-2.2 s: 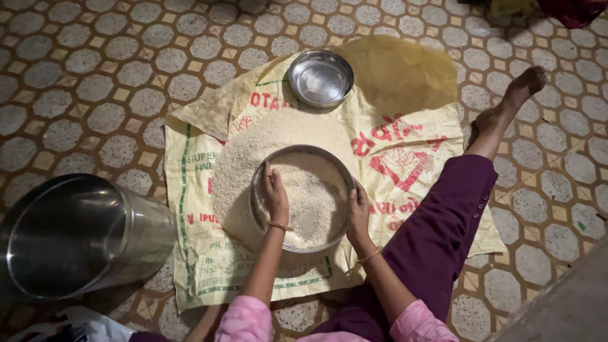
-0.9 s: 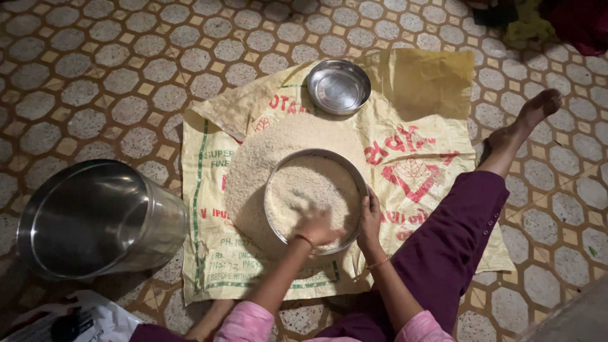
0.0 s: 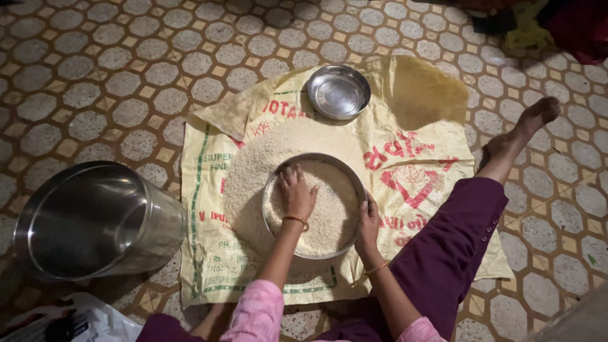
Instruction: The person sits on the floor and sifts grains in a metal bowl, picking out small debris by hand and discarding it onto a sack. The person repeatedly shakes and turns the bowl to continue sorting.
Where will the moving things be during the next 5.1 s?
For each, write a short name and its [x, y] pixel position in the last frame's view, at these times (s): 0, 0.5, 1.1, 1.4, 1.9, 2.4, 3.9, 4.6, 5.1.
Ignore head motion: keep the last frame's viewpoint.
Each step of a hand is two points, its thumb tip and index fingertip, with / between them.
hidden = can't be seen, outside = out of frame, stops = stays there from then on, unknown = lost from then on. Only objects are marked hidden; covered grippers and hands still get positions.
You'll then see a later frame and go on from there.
round metal sieve of grains: [314, 205] [315, 206] [315, 205] [315, 206] [309, 194] stops
left hand: [321, 188]/[300, 161] [334, 205]/[338, 207] [348, 200]/[342, 181] [336, 226]/[339, 225] [294, 195]/[291, 194] [338, 225]/[344, 210] [301, 202]/[305, 195] [308, 221]/[309, 222] [332, 237]/[334, 240]

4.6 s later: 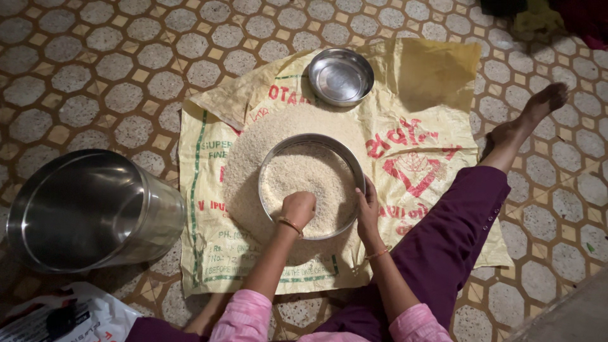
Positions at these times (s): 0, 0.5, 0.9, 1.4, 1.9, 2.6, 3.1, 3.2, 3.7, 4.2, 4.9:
left hand: [309, 210]/[309, 212] [332, 227]/[335, 230] [328, 192]/[334, 185] [336, 183]/[331, 157] [289, 172]/[286, 152] [313, 196]/[304, 170] [315, 175]/[296, 153] [329, 185]/[313, 160] [315, 161]/[297, 145] [340, 202]/[344, 198] [303, 177]/[306, 174]

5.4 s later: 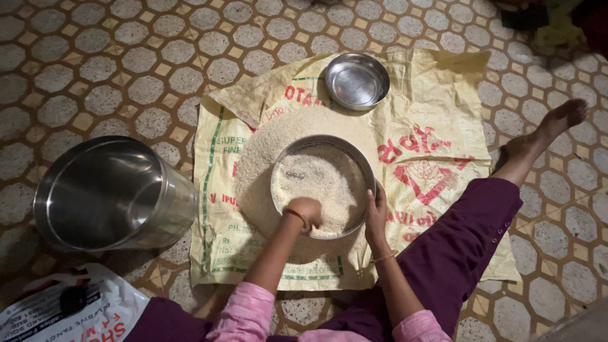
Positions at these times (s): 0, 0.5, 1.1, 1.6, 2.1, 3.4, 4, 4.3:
left hand: [320, 226]/[312, 229] [317, 184]/[321, 181] [336, 207]/[335, 203] [298, 180]/[297, 179] [297, 173]/[300, 174] [332, 164]/[336, 153] [321, 172]/[298, 152] [332, 177]/[321, 156]

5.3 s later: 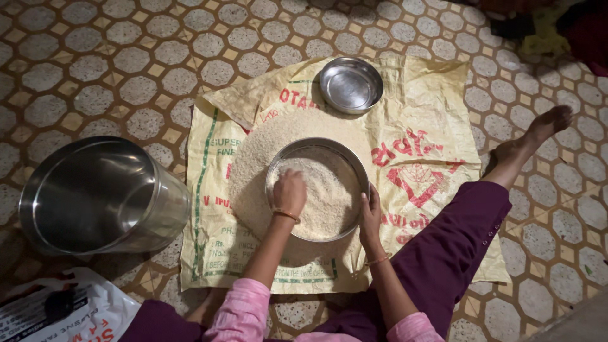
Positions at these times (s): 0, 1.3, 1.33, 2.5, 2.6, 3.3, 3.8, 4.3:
left hand: [299, 179]/[298, 180] [317, 197]/[312, 197] [317, 201]/[312, 203] [349, 203]/[353, 190] [337, 199]/[338, 182] [327, 198]/[327, 201] [336, 193]/[336, 196] [332, 193]/[328, 191]

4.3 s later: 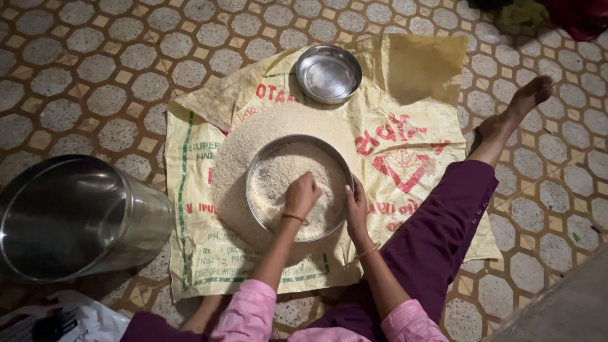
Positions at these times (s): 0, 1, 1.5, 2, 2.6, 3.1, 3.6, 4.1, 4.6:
left hand: [318, 190]/[313, 188] [316, 200]/[317, 204] [316, 198]/[318, 201] [318, 199]/[319, 201] [309, 186]/[309, 185] [326, 195]/[326, 193] [320, 184]/[320, 186] [318, 196]/[319, 196] [364, 171]/[368, 157]

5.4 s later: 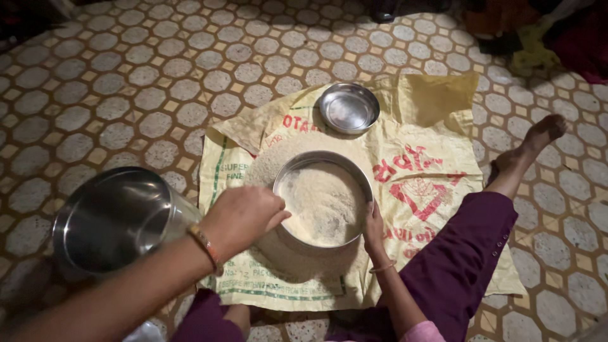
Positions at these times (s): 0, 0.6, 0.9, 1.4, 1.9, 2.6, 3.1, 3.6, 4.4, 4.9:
round metal sieve of grains: [323, 199] [323, 187] [328, 188] [329, 204] [323, 214] stops
left hand: [286, 219]/[265, 220] [269, 201]/[265, 189] [258, 199]/[258, 191] [279, 197]/[282, 192] [293, 183]/[292, 179] [300, 213]/[298, 213] [297, 210]/[296, 211] [297, 208]/[296, 208] [301, 206]/[295, 207] [317, 243]/[315, 244]
right hand: [371, 205]/[369, 198] [375, 192]/[368, 190] [377, 191]/[368, 194] [381, 202]/[375, 198] [371, 212]/[366, 207] stops

